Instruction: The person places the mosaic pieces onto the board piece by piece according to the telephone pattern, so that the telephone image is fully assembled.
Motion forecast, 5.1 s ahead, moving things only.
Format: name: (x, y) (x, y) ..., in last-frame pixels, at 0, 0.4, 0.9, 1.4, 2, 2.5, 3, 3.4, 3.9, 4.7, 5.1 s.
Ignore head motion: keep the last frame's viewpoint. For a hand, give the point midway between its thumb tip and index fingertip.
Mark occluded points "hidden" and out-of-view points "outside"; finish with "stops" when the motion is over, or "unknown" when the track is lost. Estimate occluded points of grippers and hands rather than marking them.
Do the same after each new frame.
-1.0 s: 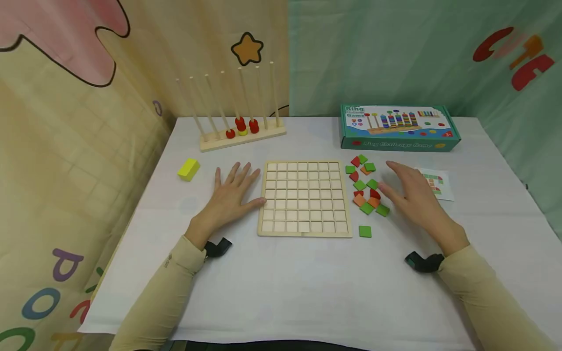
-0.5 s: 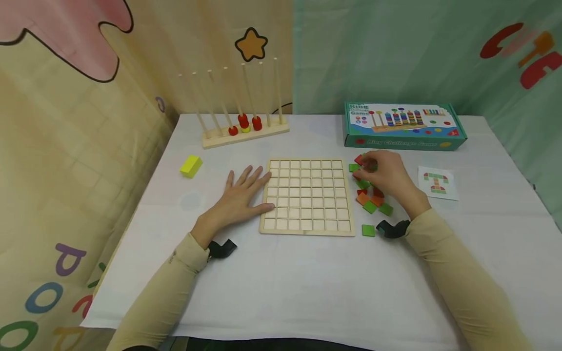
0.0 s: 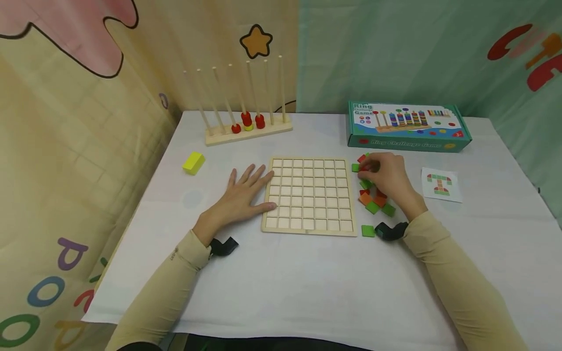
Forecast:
red quarter-circle tile: (364, 168) (341, 165) (330, 173) stops
red quarter-circle tile: (361, 158) hidden hidden hidden hidden (361, 159) (362, 160) (363, 161) (354, 153) (288, 165) (286, 171)
right hand: (358, 171) (339, 161) (326, 168) (326, 170) (345, 157) (360, 157) (361, 159) (363, 160) (354, 154) (286, 162) (283, 169)

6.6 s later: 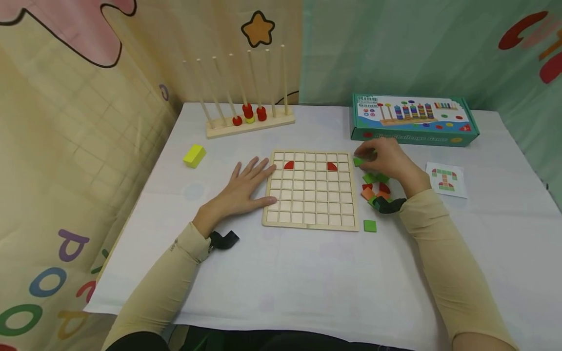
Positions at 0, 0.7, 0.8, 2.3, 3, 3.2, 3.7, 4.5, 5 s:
green square tile: (358, 162) (338, 169) (336, 173) (333, 176) stops
green square tile: hidden hidden hidden (373, 151) (363, 155) (342, 158) (314, 165) stops
right hand: (357, 160) (337, 170) (335, 174) (370, 149) (358, 153) (337, 158) (312, 166) (308, 167) (313, 164)

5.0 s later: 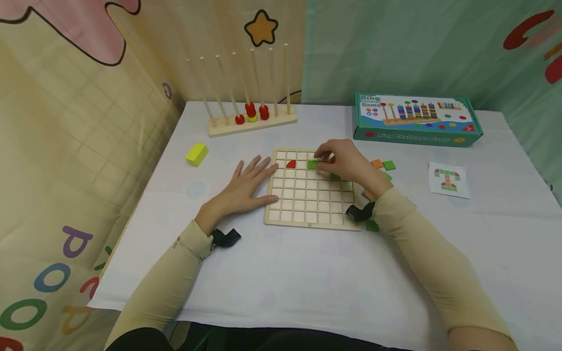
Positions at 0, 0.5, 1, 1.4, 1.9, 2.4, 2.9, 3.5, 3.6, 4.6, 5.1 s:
orange square tile: (378, 164) (376, 164) (375, 163) (347, 168) (316, 182) (311, 183) stops
green square tile: (389, 165) (389, 165) (389, 165) (389, 165) (389, 165) (389, 165) (389, 165) (389, 164) (389, 164) (301, 167) (290, 172)
right hand: (316, 163) (370, 160) (374, 163) (348, 169) (315, 184) (311, 185) (357, 156) (386, 163) (388, 164) (298, 167) (285, 175)

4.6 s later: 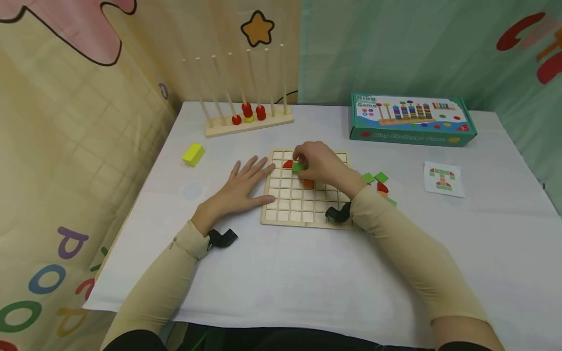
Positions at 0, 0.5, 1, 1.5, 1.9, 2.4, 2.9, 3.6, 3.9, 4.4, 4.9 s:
green square tile: (298, 167) (285, 172) stops
orange square tile: (366, 193) (366, 193) (366, 193) (366, 193) (366, 193) (365, 192) (326, 191) (308, 195) stops
right hand: (295, 167) (281, 175) (299, 172) (356, 169) (364, 187) (362, 193) (322, 192) (304, 197) stops

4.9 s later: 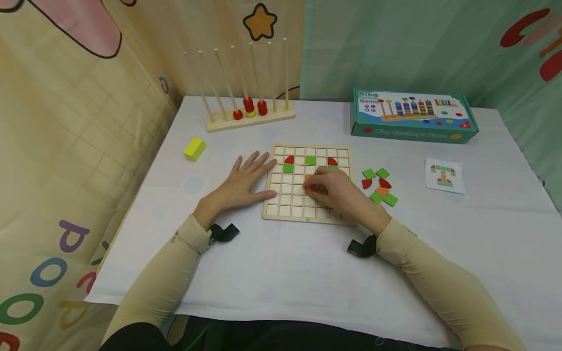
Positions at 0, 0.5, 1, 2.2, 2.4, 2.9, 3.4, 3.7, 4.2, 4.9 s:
red quarter-circle tile: (385, 183) (385, 183) (385, 183) (385, 183) (384, 182) (373, 182) (330, 189) stops
right hand: (304, 192) (305, 193) (337, 185) (382, 185) (382, 185) (368, 184) (327, 191) (327, 191) (365, 175) (366, 185)

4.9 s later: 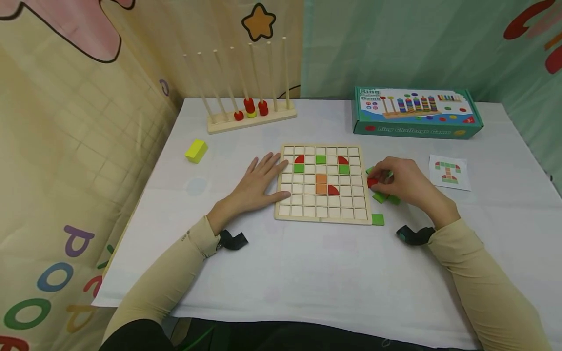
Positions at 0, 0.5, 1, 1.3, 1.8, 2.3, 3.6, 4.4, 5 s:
red quarter-circle tile: (372, 182) (375, 180) (363, 178) (334, 178) (310, 189) stops
green square tile: (386, 170) (386, 170) (386, 170) (386, 170) (386, 170) (386, 170) (372, 163) (331, 160) (332, 161)
right hand: (369, 184) (370, 185) (358, 179) (330, 179) (305, 188) (313, 185) (366, 162) (325, 160) (362, 159)

